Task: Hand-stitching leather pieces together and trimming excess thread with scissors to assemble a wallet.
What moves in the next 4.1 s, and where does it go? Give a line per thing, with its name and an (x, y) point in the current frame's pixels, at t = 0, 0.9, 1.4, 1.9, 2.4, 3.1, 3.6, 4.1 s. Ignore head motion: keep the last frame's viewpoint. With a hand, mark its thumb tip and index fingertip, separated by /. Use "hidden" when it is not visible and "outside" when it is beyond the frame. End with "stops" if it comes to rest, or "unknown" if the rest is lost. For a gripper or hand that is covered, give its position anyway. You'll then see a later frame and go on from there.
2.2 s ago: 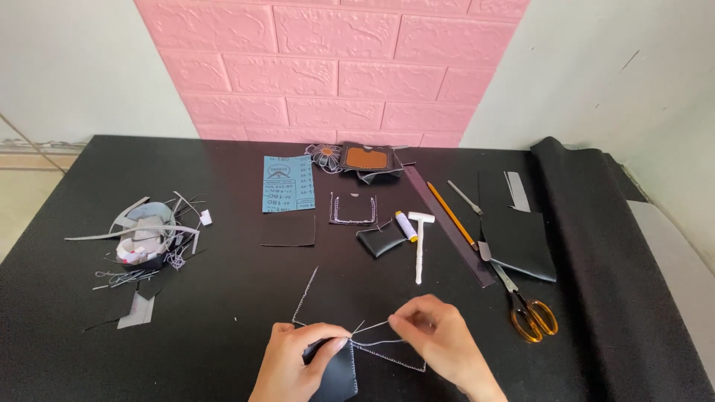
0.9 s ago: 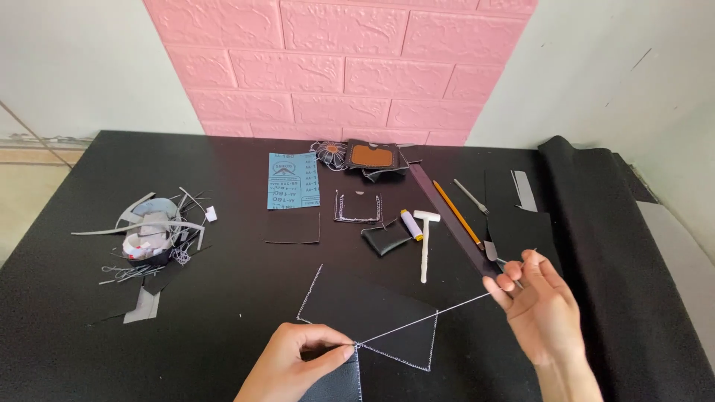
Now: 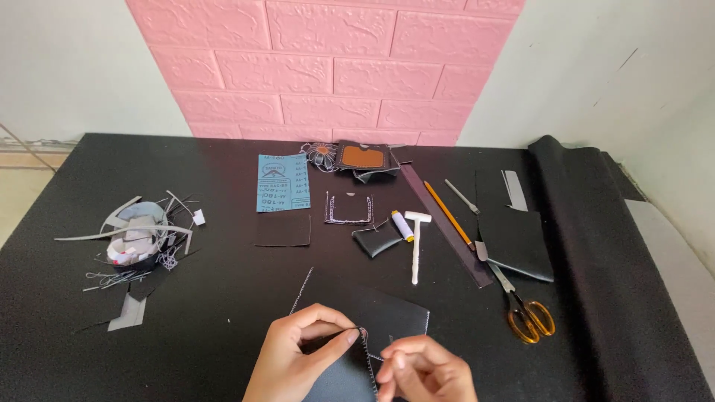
small black leather pocket piece with grey backing: (341, 373) (338, 379) (340, 383) (337, 380) (329, 394) (339, 393) (335, 395) outside
sewing needle with white thread: (385, 352) (365, 343) (363, 342) (358, 335) (364, 339) (359, 350) (359, 350) (394, 328)
left hand: (356, 335)/(357, 334) (358, 342)/(359, 342) (356, 348)/(357, 356) (348, 341)/(357, 338) (344, 364)/(338, 349) (352, 358)/(330, 341) (349, 361)/(327, 347) (349, 371)/(325, 355)
right hand: (388, 357)/(381, 357) (363, 355)/(357, 355) (364, 350)/(366, 357) (364, 361)/(362, 365) (368, 323)/(371, 329) (381, 319)/(373, 322) (370, 325)/(362, 331) (435, 286)/(428, 284)

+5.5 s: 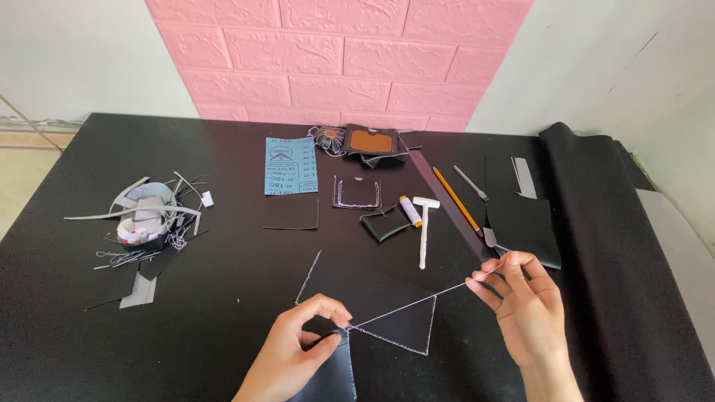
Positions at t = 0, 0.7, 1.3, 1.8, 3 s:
small black leather pocket piece with grey backing: (327, 373) (315, 374) (319, 373) (319, 371) (330, 335)
scissors with amber handles: (505, 256) (505, 256) (505, 256) hidden (529, 298)
sewing needle with white thread: (436, 295) (442, 294) (446, 309) (446, 313) (427, 302)
left hand: (330, 337)/(350, 326) (339, 340)/(346, 338) (340, 338)/(343, 338) (351, 351)/(352, 330) (351, 338)/(346, 300)
right hand: (511, 259)/(500, 267) (527, 254)/(512, 262) (532, 261)/(532, 271) (504, 267)/(497, 267) (538, 331)/(549, 323)

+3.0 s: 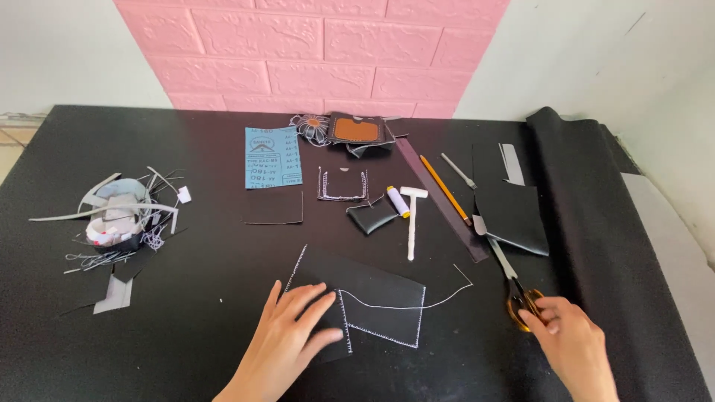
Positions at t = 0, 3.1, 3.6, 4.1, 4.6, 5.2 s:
small black leather pocket piece with grey backing: (316, 333) (311, 355) (311, 356) (292, 363) (278, 373) (278, 373)
scissors with amber handles: (516, 287) hidden hidden (419, 369) (539, 328) (535, 309)
sewing needle with white thread: (422, 307) (422, 307) (422, 307) (422, 307) (406, 293) (404, 299)
left hand: (338, 334)/(332, 296) (327, 305)/(327, 289) (327, 307)/(327, 290) (311, 320)/(316, 306) (311, 313)/(325, 317) (320, 315)/(321, 332)

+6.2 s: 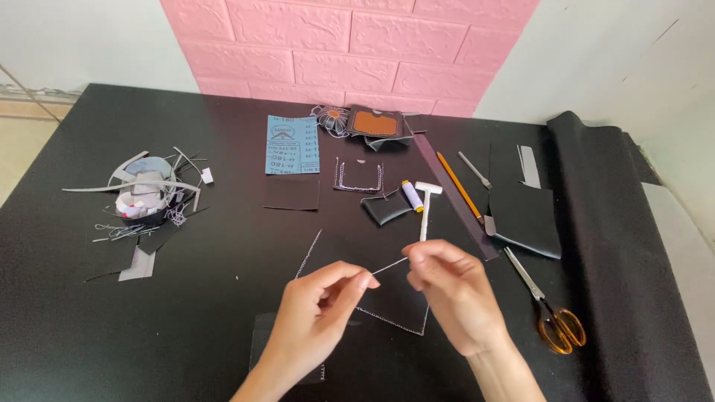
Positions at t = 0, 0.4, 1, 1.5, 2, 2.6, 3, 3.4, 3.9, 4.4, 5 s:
small black leather pocket piece with grey backing: (288, 348) (288, 348) (288, 348) (288, 348) (288, 348) (288, 348) (288, 348) (288, 348) (294, 344) (398, 294) (398, 288)
long black leather panel with white stitching: (373, 281) (373, 281) (373, 281) (373, 281) (373, 281) (373, 281) (373, 281) (373, 281) (373, 281) (373, 281) (398, 256)
sewing needle with white thread: (389, 266) (368, 289) (393, 294) (363, 284) (364, 300) (351, 308) (305, 331) (436, 332) (515, 333) (515, 364) (522, 349)
left hand: (366, 277)/(379, 293) (355, 290)/(362, 307) (371, 340)/(369, 349) (332, 271)/(325, 283) (319, 269)/(322, 277) (275, 280)/(287, 292) (364, 395)/(368, 398) unknown
right hand: (415, 258)/(409, 255) (378, 303)/(372, 290) (425, 256)/(410, 250) (373, 314)/(381, 318) (387, 335)/(401, 338) (408, 332)/(435, 324) (449, 287)/(420, 298) unknown

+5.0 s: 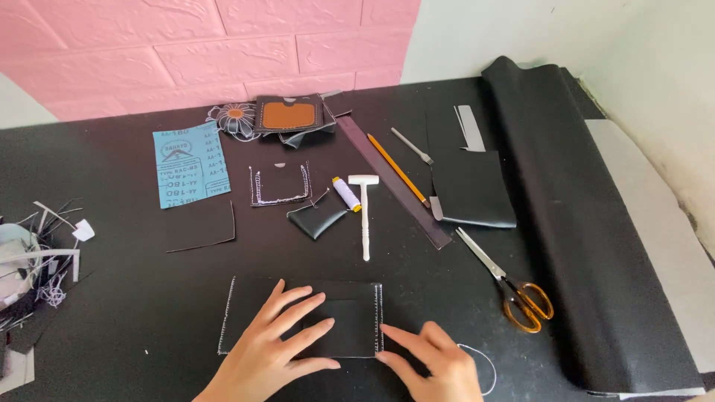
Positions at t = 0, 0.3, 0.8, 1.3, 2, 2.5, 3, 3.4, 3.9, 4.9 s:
small black leather pocket piece with grey backing: (338, 320) (337, 318) (344, 327) (345, 326) (345, 327) (346, 327) (349, 323) (346, 324) (296, 373) (277, 378)
long black leather panel with white stitching: (302, 318) (301, 313) (306, 321) (305, 322) (304, 324) (300, 336) (292, 338) stops
left hand: (337, 365)/(332, 324) (333, 358)/(331, 323) (335, 367)/(335, 330) (336, 366)/(340, 328) (336, 371)/(341, 327) (332, 366)/(334, 320) (335, 344)/(331, 294) (336, 346)/(328, 293) (294, 340)/(293, 339) (263, 386)/(263, 384)
right hand: (381, 354)/(385, 325) (369, 351)/(368, 325) (375, 347)/(378, 305) (378, 348)/(382, 308) (381, 348)/(383, 307) (383, 339)/(386, 304) (392, 347)/(394, 346) (388, 342)/(387, 338) (334, 332)/(331, 313) (322, 343)/(315, 328)

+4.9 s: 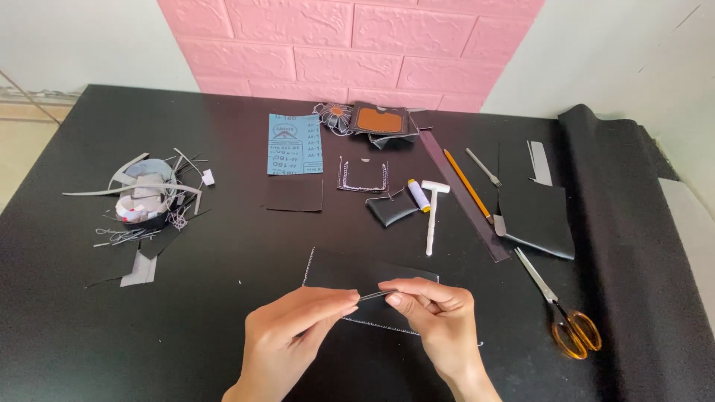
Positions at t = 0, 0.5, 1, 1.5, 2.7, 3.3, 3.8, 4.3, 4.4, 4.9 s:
small black leather pocket piece with grey backing: (360, 304) (367, 303) (361, 303) (343, 301) (336, 315) (335, 316) (330, 327) (313, 309) (313, 313) (333, 334)
left hand: (347, 307)/(353, 302) (336, 315)/(338, 300) (336, 313)/(330, 298) (344, 343)/(354, 326) (324, 322)/(334, 292) (326, 329)/(328, 290) (341, 325)/(343, 308) (320, 303)/(322, 297) (320, 307)/(320, 303) (336, 341)/(338, 325)
right hand: (388, 297)/(383, 284) (402, 296)/(396, 282) (401, 289)/(394, 283) (399, 288)/(378, 302) (387, 299)/(376, 294) (377, 306)/(374, 295) (368, 297)/(364, 297) (353, 323)/(353, 328) (357, 325)/(355, 329) (384, 324)/(382, 302)

